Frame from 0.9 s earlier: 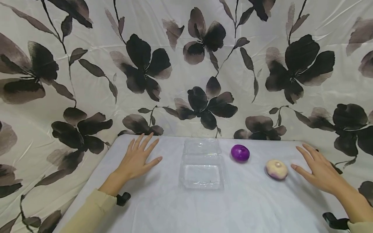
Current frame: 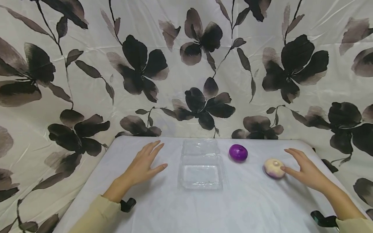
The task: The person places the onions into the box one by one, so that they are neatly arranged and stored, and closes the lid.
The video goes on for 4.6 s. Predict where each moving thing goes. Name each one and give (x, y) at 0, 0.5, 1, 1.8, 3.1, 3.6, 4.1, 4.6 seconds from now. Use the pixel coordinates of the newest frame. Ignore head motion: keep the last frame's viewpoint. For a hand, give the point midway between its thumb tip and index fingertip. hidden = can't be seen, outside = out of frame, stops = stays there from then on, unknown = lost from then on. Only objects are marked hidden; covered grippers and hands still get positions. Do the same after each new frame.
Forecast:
white onion: (274, 168) (274, 168) (274, 168) (275, 167) (270, 165) (263, 163) (252, 161) (243, 159)
left hand: (160, 153) (165, 155) (168, 157) (171, 159) (175, 162) stops
right hand: (276, 157) (272, 160) (270, 162) (267, 163) (262, 162) (255, 158) (244, 157) (235, 157)

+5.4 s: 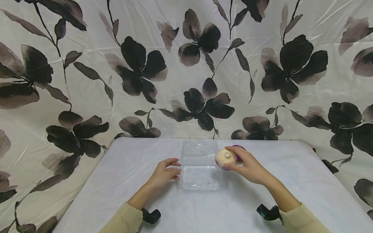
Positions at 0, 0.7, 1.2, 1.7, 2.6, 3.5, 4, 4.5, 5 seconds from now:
white onion: (226, 159) (210, 163) (200, 166) (196, 169) (192, 173) stops
right hand: (218, 157) (202, 159) (193, 163) (188, 165) (185, 170) (188, 167) (201, 166) (218, 161) (234, 155)

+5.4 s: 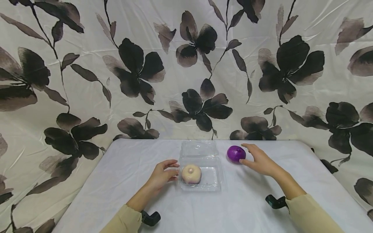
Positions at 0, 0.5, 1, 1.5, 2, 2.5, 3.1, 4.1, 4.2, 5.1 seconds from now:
purple onion: (236, 154) (236, 154) (236, 154) (236, 154) (235, 154) (234, 154) (232, 156) (218, 163) (217, 164) (211, 173)
right hand: (234, 152) (231, 149) (228, 150) (229, 150) (229, 150) (228, 150) (225, 152) (210, 161) (208, 161) (201, 170)

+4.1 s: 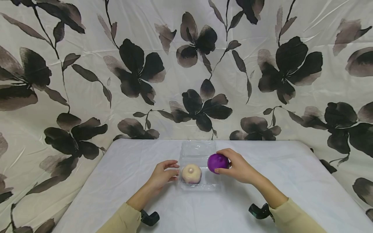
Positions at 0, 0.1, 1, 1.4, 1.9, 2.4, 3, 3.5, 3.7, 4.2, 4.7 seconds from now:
purple onion: (218, 163) (217, 163) (211, 173) stops
right hand: (210, 161) (208, 161) (201, 170) (202, 169) (207, 166) (214, 159) (214, 150) (211, 151) (210, 151) (211, 148) (212, 148)

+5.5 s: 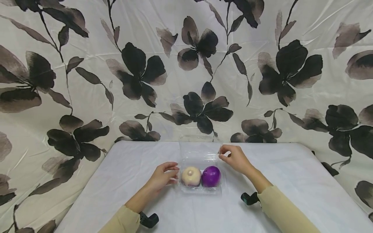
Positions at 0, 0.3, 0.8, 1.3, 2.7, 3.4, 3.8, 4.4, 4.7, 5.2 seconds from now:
clear plastic clamshell box: (200, 166) (200, 169) (200, 174) stops
left hand: (172, 167) (171, 160) (171, 154) (176, 162) (177, 166) (177, 166) (177, 166) (174, 165) (172, 174) (174, 179)
right hand: (214, 155) (214, 157) (215, 159) (214, 161) (218, 180) (219, 185) (218, 186) stops

